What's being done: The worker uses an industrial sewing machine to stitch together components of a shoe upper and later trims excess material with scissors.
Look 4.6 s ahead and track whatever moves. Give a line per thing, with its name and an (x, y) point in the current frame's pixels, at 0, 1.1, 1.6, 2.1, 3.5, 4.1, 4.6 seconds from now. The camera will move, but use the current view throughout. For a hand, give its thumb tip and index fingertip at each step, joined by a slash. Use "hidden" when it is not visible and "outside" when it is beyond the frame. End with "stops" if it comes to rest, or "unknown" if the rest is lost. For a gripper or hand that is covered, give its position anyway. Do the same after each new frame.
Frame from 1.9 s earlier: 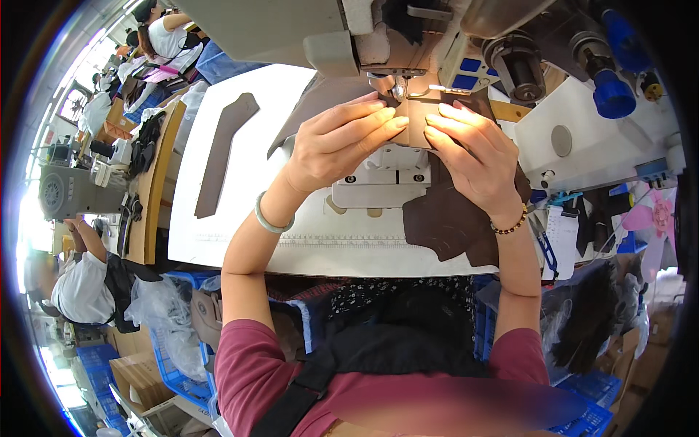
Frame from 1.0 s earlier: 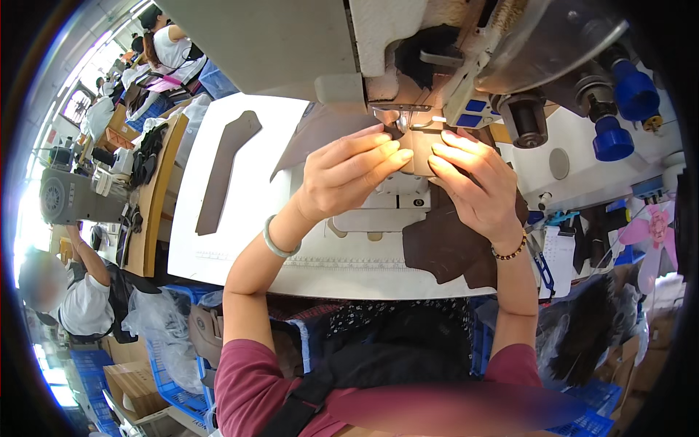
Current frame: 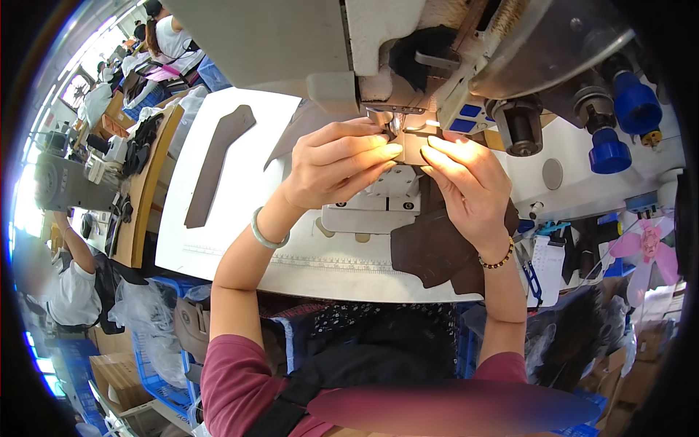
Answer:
stitched brown leather shoe upper: (412, 147) (413, 132) (412, 125) (414, 125) (177, 189) (189, 333) (246, 345)
left hand: (384, 162)/(393, 149) (366, 142)/(374, 132) (364, 143)/(375, 130) (366, 144)/(375, 133) (190, 211)/(190, 184) (175, 343)/(179, 334) (182, 259)/(176, 257)
right hand: (431, 171)/(432, 154) (442, 147)/(443, 141) (444, 142)/(440, 127) (439, 150)/(442, 140) (478, 132)/(474, 122) (483, 127)/(481, 115) (462, 135)/(475, 123)

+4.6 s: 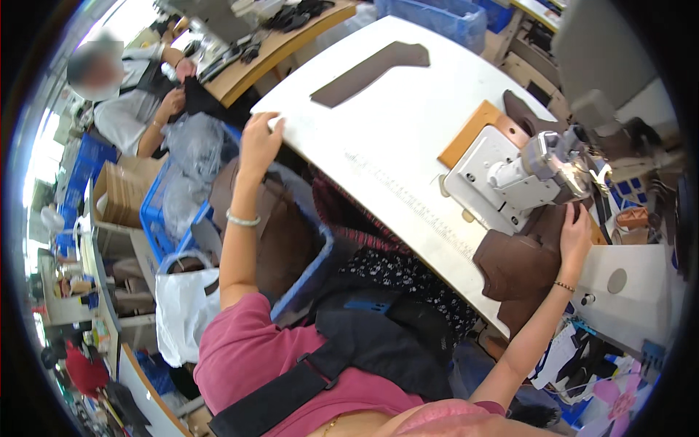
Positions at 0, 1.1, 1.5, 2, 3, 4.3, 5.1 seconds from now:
long curved brown leather piece: hidden (437, 169) (436, 167) (488, 227) (504, 230) (489, 230) (443, 211)
brown leather panel with round badge: (544, 238) (602, 240) (587, 306) (536, 254) (544, 256) (577, 263) (562, 247)
left hand: (282, 122)/(276, 118) (454, 158)/(446, 120) (462, 137)/(468, 111) (448, 214)/(507, 160) (494, 202)/(545, 199) (491, 179)/(531, 178) (386, 144)/(428, 128)
right hand: (573, 204)/(585, 204) (629, 231)/(629, 236) (615, 282)/(611, 268) (563, 210)/(566, 218) (578, 214)/(573, 199) (615, 221)/(610, 221) (545, 350)/(559, 340)

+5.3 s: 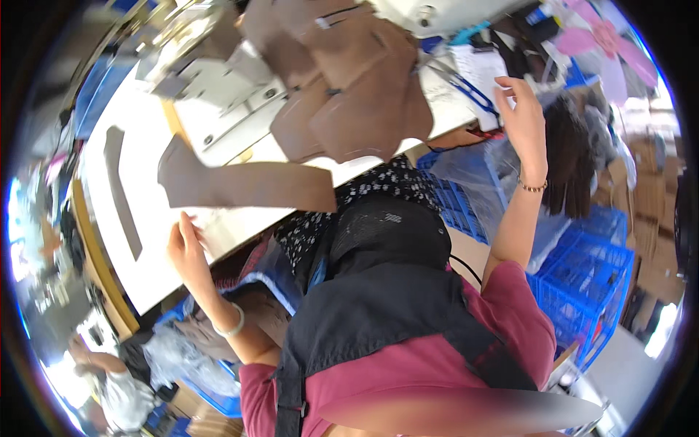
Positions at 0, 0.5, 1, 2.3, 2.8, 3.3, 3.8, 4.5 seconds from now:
long curved brown leather piece: (240, 186) (240, 186) (234, 187) (210, 211) (226, 219) (218, 219) (212, 213) (220, 206)
red-handled scissors: hidden (491, 136) (547, 145) (358, 96) (265, 191) (258, 201) (204, 172) hidden
left hand: (186, 216)/(193, 220) (199, 216)/(213, 197) (214, 180)/(211, 167) (210, 217)/(198, 199) (214, 228)/(204, 206) (216, 227)/(204, 207) (175, 222)/(184, 199) (190, 217)/(193, 201)
right hand: (499, 93)/(500, 82) (495, 143)/(490, 131) (556, 146)/(553, 139) (369, 110)/(377, 89) (268, 224)/(269, 217) (238, 217)/(240, 221) (249, 215)/(243, 221) (256, 207)/(253, 211)

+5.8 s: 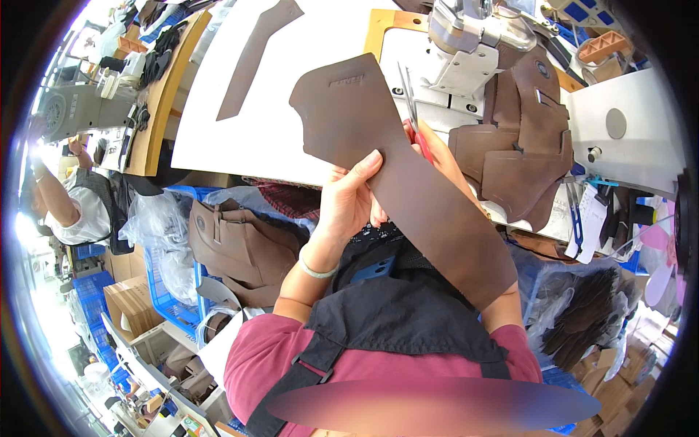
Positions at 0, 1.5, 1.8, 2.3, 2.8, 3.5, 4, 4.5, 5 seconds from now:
long curved brown leather piece: (399, 173) (411, 193) (398, 181) (361, 145) (335, 139) (356, 87) (354, 91) (359, 92) (363, 94)
red-handled scissors: (415, 126) (423, 133) (437, 116) (472, 162) (529, 190) (606, 286) (600, 242) (606, 238) (614, 234)
left hand: (367, 152)/(380, 145) (381, 167)/(394, 166) (365, 154)/(381, 158) (316, 124)/(324, 112) (301, 99)/(321, 91) (343, 43)/(347, 48) (338, 42)/(342, 47) (341, 45)/(341, 40) (323, 54)/(339, 31)
right hand: (399, 142)/(399, 146) (401, 135)/(399, 138) (411, 133)/(416, 135) (471, 163)/(448, 176) (493, 195)/(523, 203) (598, 290)/(605, 297) (595, 241)/(601, 250) (601, 219)/(604, 220) (572, 136)/(579, 130)

